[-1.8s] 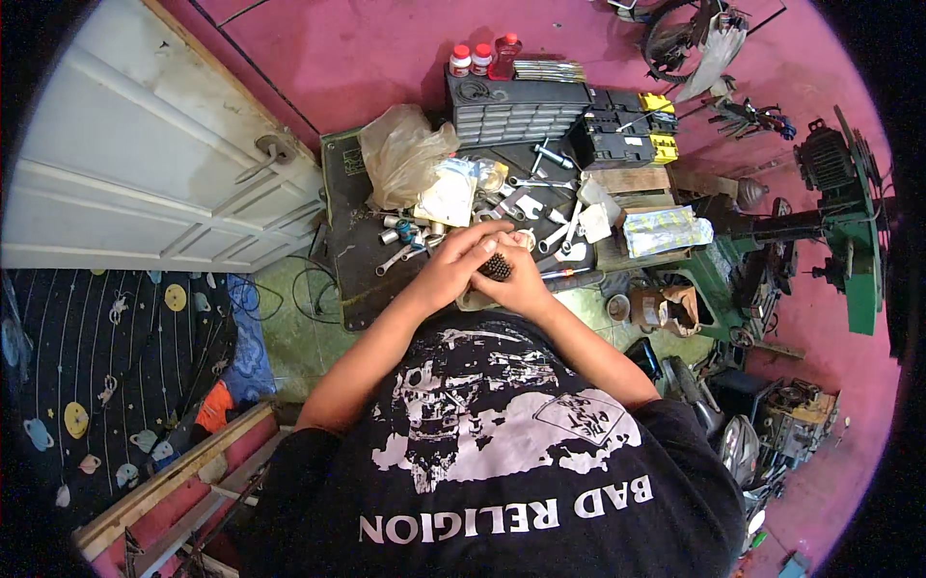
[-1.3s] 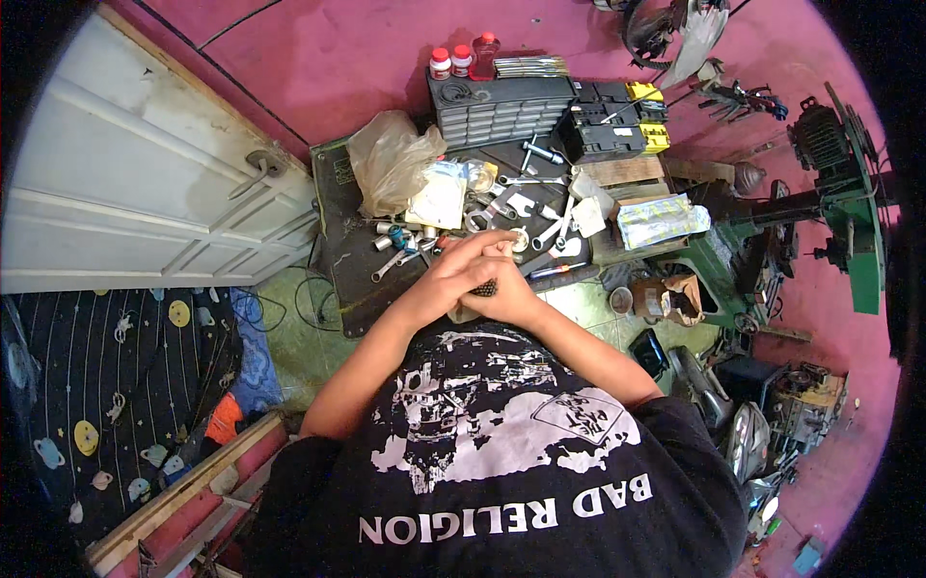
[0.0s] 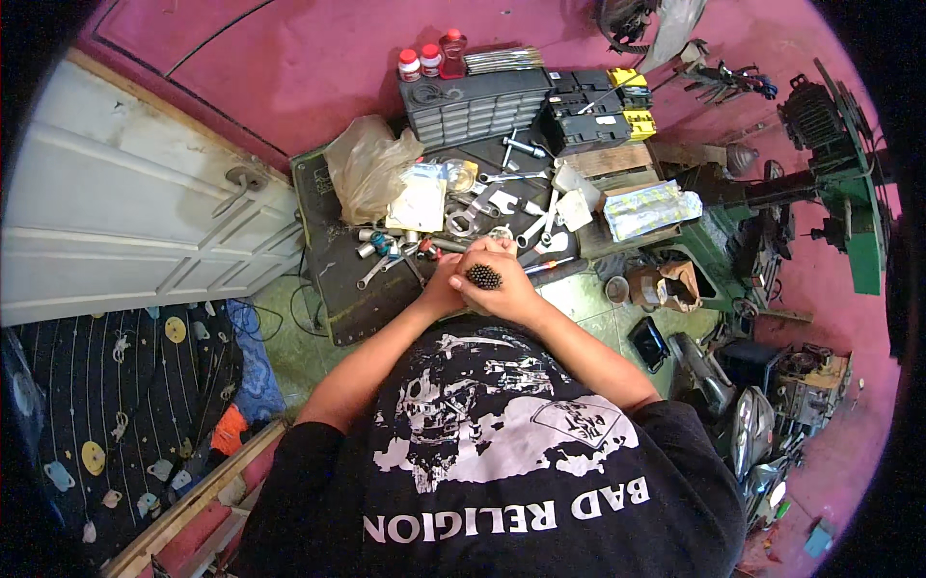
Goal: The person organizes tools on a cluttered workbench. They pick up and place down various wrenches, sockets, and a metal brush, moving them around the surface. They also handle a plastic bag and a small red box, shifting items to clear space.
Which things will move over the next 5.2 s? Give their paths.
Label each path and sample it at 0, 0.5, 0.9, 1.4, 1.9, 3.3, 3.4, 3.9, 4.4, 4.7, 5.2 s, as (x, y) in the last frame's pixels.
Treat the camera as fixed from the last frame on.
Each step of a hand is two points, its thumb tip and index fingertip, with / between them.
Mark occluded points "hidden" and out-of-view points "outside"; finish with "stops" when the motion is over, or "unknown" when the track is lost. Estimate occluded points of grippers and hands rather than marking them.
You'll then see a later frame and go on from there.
bundle of welding rods: (479, 280) (513, 253) (523, 262) (521, 275) (499, 249) (460, 254) (463, 251) (533, 253) (566, 284) (612, 256) (643, 212)
left hand: (487, 288)/(490, 260) (499, 274)/(496, 261) (507, 274)/(504, 261) (505, 279)/(503, 273) (502, 256)/(495, 231) (479, 256)/(471, 236) (484, 254)/(473, 231) (506, 261)/(500, 250) (550, 295)/(547, 283) (595, 270)/(591, 256) (635, 224)/(629, 213)
right hand: (454, 286)/(463, 277) (547, 269)/(561, 222) (567, 251)/(569, 243) (569, 270)/(560, 254) (521, 295)/(513, 221) (454, 280)/(463, 248) (458, 272)/(465, 242) (581, 248)/(597, 195) (603, 278)/(605, 276) (647, 255)/(648, 254) (673, 202)/(672, 201)

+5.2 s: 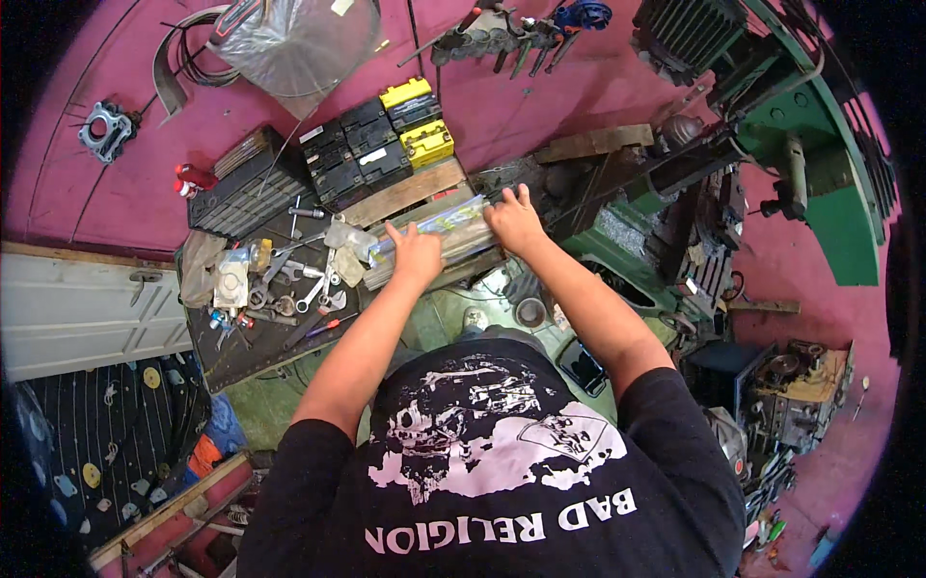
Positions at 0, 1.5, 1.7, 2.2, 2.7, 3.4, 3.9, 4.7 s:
blue and yellow welding rod package: (446, 223) (446, 223) (446, 223) (446, 223) (446, 223) (446, 223) (446, 223) (449, 260)
left hand: (438, 261)/(431, 249) (405, 259)/(393, 268) (399, 260)/(390, 266) (407, 262)/(400, 268) (396, 243)/(389, 256) (399, 255)/(379, 235) (445, 277)/(420, 227) (425, 277)/(412, 242)
right hand: (495, 220)/(497, 219) (482, 224)/(487, 220) (490, 217)/(494, 219) (475, 220)/(487, 227) (467, 204)/(479, 210) (468, 211)/(480, 188) (464, 264)/(452, 209) (484, 249)/(462, 218)

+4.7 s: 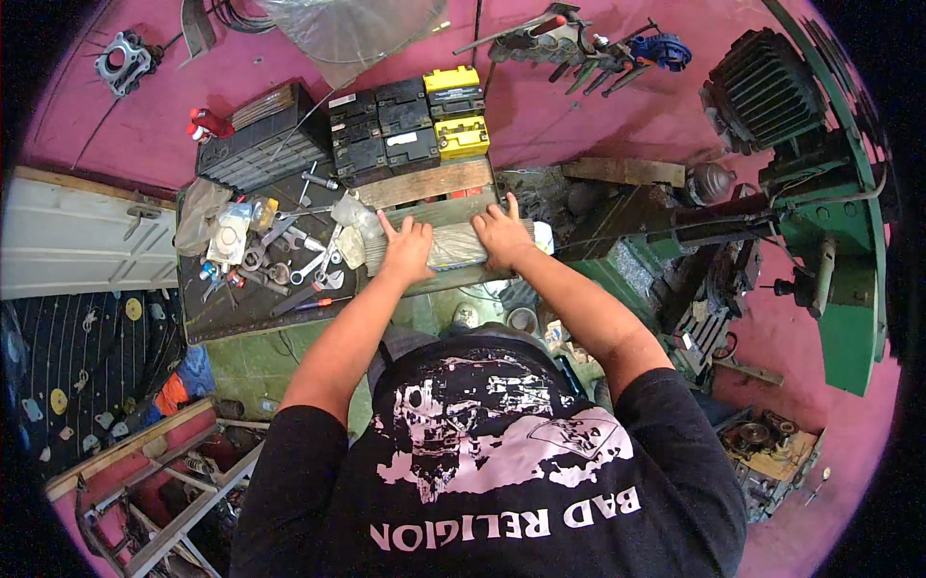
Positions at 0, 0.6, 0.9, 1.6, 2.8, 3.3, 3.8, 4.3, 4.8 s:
bundle of welding rods: (449, 246) (432, 190) (429, 181) (432, 186) (418, 188) (419, 188) (417, 189) (418, 187) (413, 192)
blue and yellow welding rod package: (457, 263) (437, 207) (430, 190) (431, 195) (421, 209) stops
left hand: (428, 273)/(423, 235) (409, 214)/(404, 184) (404, 203)/(399, 174) (412, 206)/(409, 178) (416, 231)/(395, 190) (408, 235)/(391, 190) (410, 233)/(388, 184) (398, 220)/(385, 175) (375, 209)/(379, 176)
right hand: (494, 258)/(480, 222) (476, 200)/(466, 173) (467, 195)/(460, 162) (476, 192)/(463, 163) (456, 223)/(447, 169) (456, 223)/(449, 172) (448, 218)/(452, 170) (445, 209)/(448, 150) (454, 208)/(446, 167)

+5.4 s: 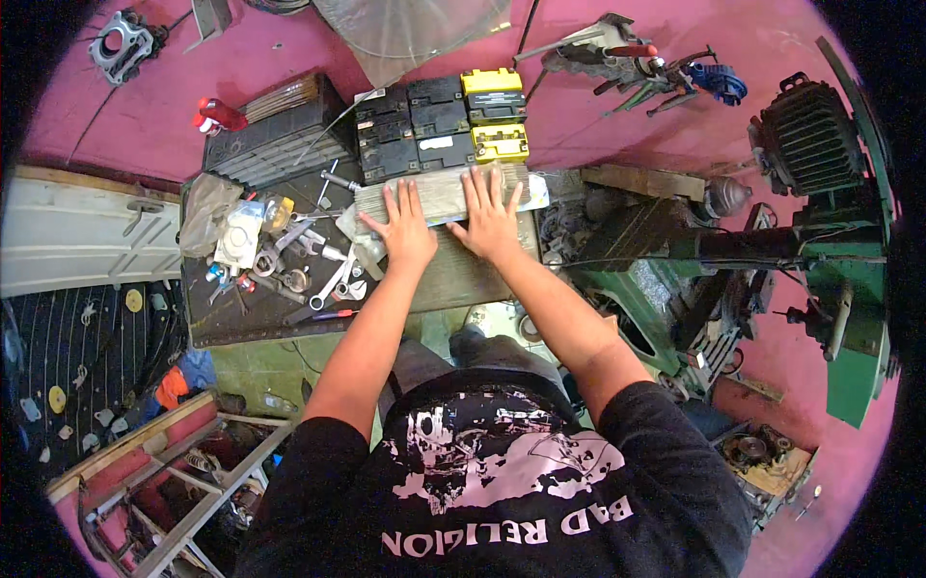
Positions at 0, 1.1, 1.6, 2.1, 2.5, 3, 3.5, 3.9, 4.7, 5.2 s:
left hand: (427, 231)/(408, 185) (355, 216)/(350, 190) (374, 213)/(361, 189) (371, 212)/(351, 191) (354, 204)/(349, 191) (356, 207)/(355, 193) (340, 202)/(350, 193) (349, 219)/(346, 199) (352, 230)/(352, 208) (351, 242)/(355, 219)
right hand: (452, 228)/(468, 172) (518, 184)/(528, 160) (524, 170)/(525, 160) (524, 169)/(523, 158) (537, 168)/(530, 155) (530, 178)/(527, 160) (526, 175)/(527, 158) (535, 176)/(530, 159) (530, 179)/(529, 161) (534, 196)/(537, 178)

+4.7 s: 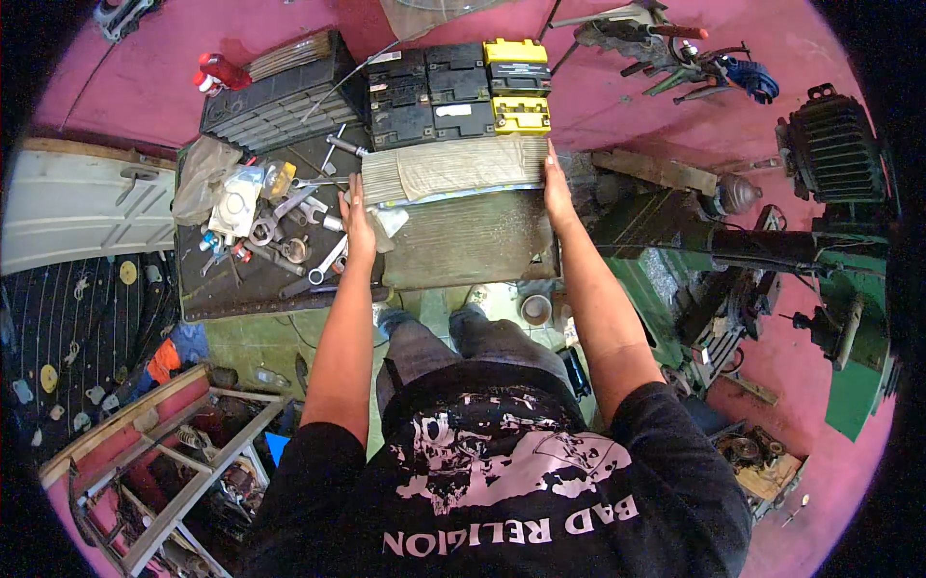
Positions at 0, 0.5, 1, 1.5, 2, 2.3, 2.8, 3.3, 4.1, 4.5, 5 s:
small red blister pack with pale back: (383, 230) (383, 230) (383, 230) (383, 230) (383, 230) (383, 230) (383, 230) (383, 230) (383, 230) (364, 219) (313, 216)
left hand: (359, 197)/(360, 174) (358, 210)/(363, 186) (365, 222)/(364, 199) (370, 217)/(363, 195) (361, 203)/(359, 184) (356, 183)/(361, 167) (394, 171)/(371, 146) (405, 180)/(379, 153) (375, 284)/(352, 258) (341, 281)/(320, 251) (290, 287)/(278, 257)
right hand: (550, 157)/(549, 139) (553, 174)/(557, 157) (551, 185)/(555, 164) (552, 185)/(554, 163) (554, 178)/(554, 156) (557, 166)/(553, 147) (528, 158)/(542, 131) (509, 168)/(523, 137) (478, 262)/(494, 229) (381, 252)/(409, 212) (330, 253)/(320, 232)

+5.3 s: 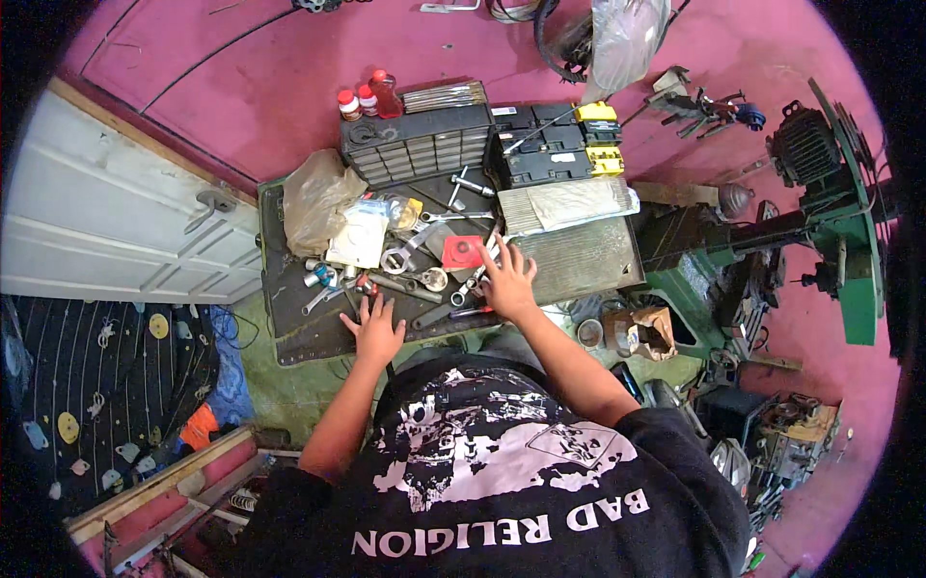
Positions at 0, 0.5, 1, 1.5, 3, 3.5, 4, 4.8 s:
translucent brown plastic bag: (318, 199) (318, 199) (318, 199) (317, 196) (292, 161) (286, 222) (287, 231) (287, 231)
flat yellow and white gasket packet: (359, 236) (359, 236) (359, 236) (358, 237) (455, 213) (462, 206) (442, 214) (442, 214)
red-handled metal tool: (379, 283) (379, 283) (379, 283) (379, 283) (379, 283) (379, 283) (379, 283) (334, 297)
left hand: (402, 324)/(391, 301) (458, 320)/(443, 303) (427, 304)/(418, 301) (305, 243)/(288, 230) (290, 197)/(294, 183) (304, 258)/(299, 256) (315, 291)/(300, 283) (344, 320)/(340, 311)
right hand: (488, 282)/(482, 248) (506, 311)/(497, 285) (494, 297)/(488, 285) (387, 246)/(388, 215) (476, 231)/(469, 208) (472, 240)/(473, 224) (419, 296)/(429, 268) (448, 304)/(445, 297)

